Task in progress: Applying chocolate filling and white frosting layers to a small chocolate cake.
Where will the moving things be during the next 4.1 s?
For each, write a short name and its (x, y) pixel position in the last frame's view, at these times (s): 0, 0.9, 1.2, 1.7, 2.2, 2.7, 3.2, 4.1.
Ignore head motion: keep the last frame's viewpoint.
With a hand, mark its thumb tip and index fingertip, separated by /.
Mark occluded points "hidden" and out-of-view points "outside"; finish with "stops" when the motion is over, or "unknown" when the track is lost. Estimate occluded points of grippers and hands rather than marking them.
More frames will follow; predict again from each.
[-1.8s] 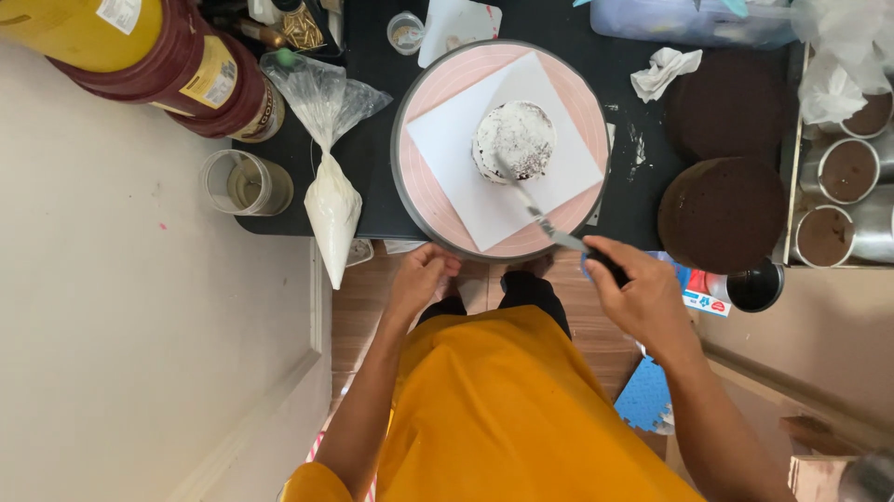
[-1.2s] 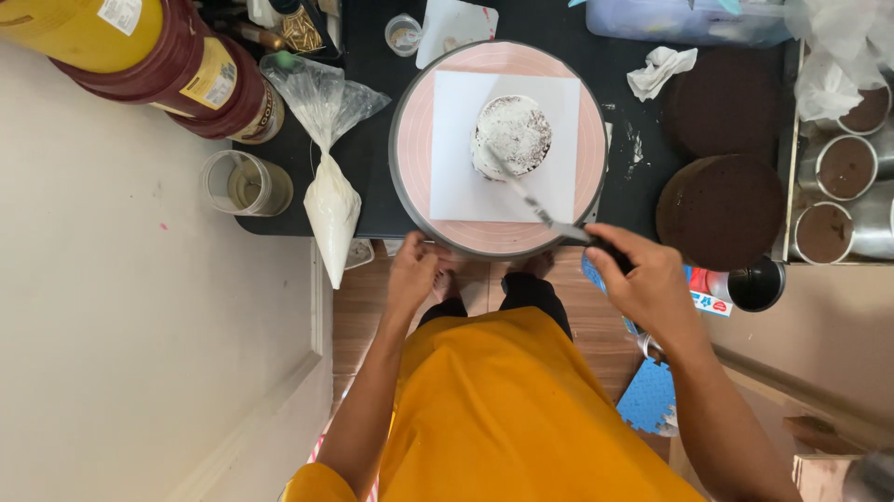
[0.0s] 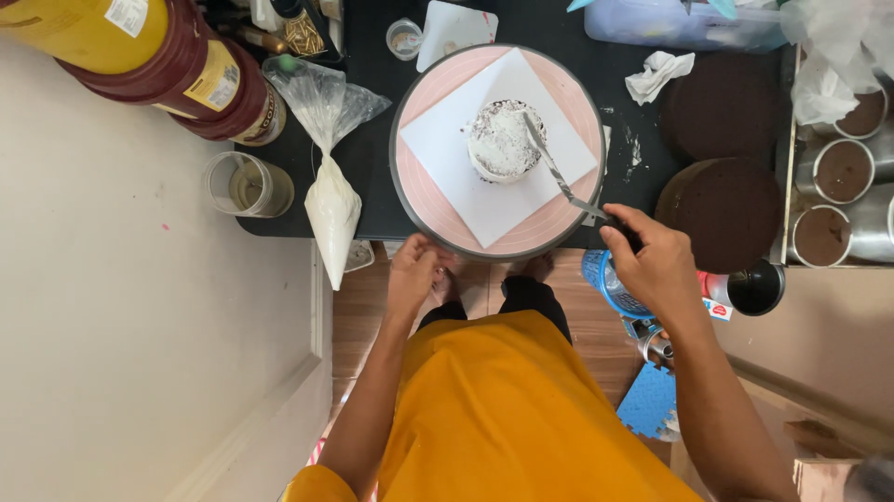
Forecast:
offset spatula with black handle: (573, 198) (553, 187) (563, 210) (553, 233) (553, 202) (578, 207) (568, 232) (560, 251)
left hand: (434, 254)/(440, 243) (436, 265)/(439, 247) (440, 256)/(448, 249) (437, 254)/(447, 245) (445, 257)/(452, 250) (441, 254)/(448, 245) (453, 264)/(460, 256) (450, 261)/(454, 247)
right hand: (605, 231)/(608, 206) (590, 226)/(595, 198) (602, 250)/(606, 221) (592, 273)/(596, 245) (584, 245)/(590, 217) (616, 247)/(619, 221) (600, 265)/(595, 242) (594, 295)/(600, 266)

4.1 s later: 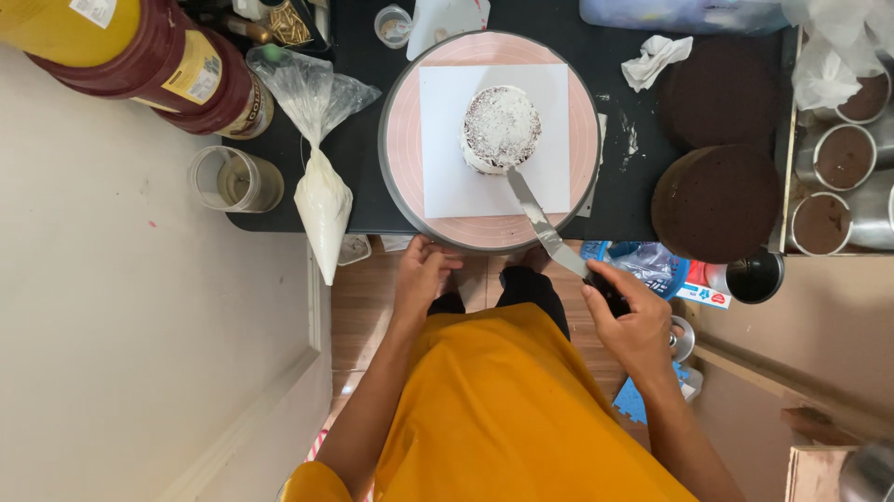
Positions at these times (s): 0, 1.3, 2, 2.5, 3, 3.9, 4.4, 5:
offset spatula with black handle: (553, 244) (518, 238) (565, 242) (550, 246) (592, 212) (589, 207) (555, 223) (564, 177)
left hand: (443, 254)/(447, 240) (469, 271)/(483, 268) (430, 248)/(438, 242) (449, 261)/(460, 257) (447, 262)/(457, 256) (415, 246)/(410, 221) stops
right hand: (587, 288)/(593, 258) (561, 273)/(564, 246) (604, 279)/(592, 261) (595, 290)/(594, 264) (614, 262)/(624, 236) (616, 256)/(626, 229) (587, 270)/(595, 244) (593, 223)/(602, 198)

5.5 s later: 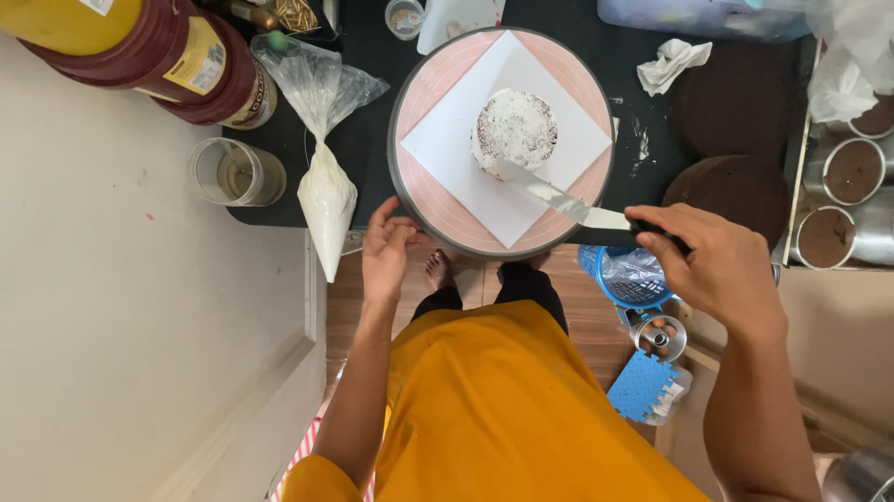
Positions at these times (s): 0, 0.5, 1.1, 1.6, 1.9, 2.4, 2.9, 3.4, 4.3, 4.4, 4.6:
offset spatula with black handle: (581, 213) (700, 161) (814, 226) (838, 210) (866, 254) (869, 244) (686, 145) (654, 139) (668, 139) stops
metal bench scraper: (612, 162) (612, 162) (612, 162) (670, 219) (685, 216) (699, 211) (674, 209) (675, 214) (595, 169) (594, 171) (591, 177)
left hand: (405, 228)/(398, 200) (451, 255)/(452, 249) (582, 230)/(577, 236) (621, 241)/(621, 244) (631, 242)/(636, 236) (630, 248)/(641, 231) (605, 262)/(614, 249) (646, 277)/(647, 272) (405, 181)/(390, 170) (406, 189)/(396, 184) (406, 203)/(416, 214)
right hand: (637, 235)/(634, 208) (693, 223)/(699, 203) (719, 278)/(718, 260) (728, 265)/(744, 248) (795, 307)/(805, 285) (743, 277)/(701, 267) (596, 215)/(617, 199) (636, 303)/(641, 257) (579, 213)/(584, 207) (579, 215)/(583, 209) (576, 221)/(581, 215)

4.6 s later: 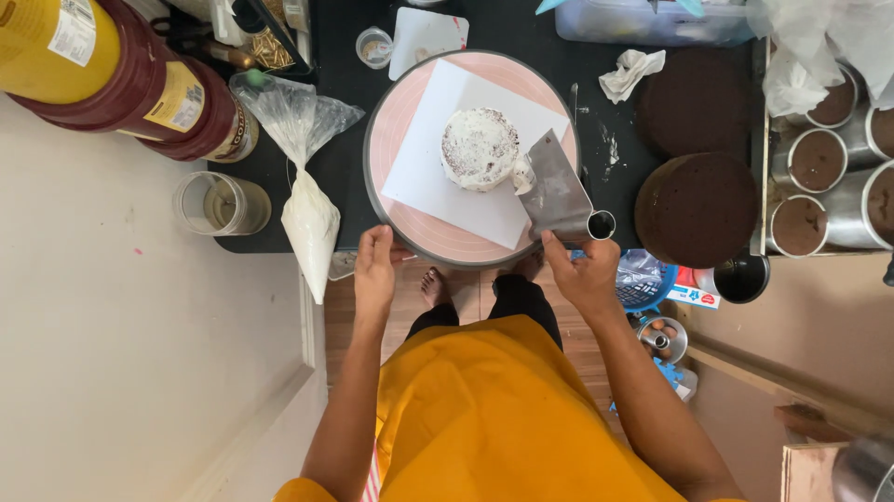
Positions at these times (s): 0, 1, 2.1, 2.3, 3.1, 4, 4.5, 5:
metal bench scraper: (556, 191) (544, 202) (537, 208) (537, 208) (533, 209) (530, 210) (534, 210) (533, 220)
left hand: (387, 229)/(399, 239) (399, 237)/(412, 246) (415, 245)/(427, 259) (422, 250)/(432, 266) (402, 246)/(423, 251) (414, 249)/(429, 260) (422, 253)/(434, 264) (422, 252)/(435, 265)
right hand: (547, 234)/(551, 227) (532, 245)/(540, 234) (522, 252)/(533, 236) (521, 251)/(534, 232) (516, 254)/(530, 234) (513, 253)/(531, 228) (514, 253)/(532, 229) (514, 262)/(531, 240)

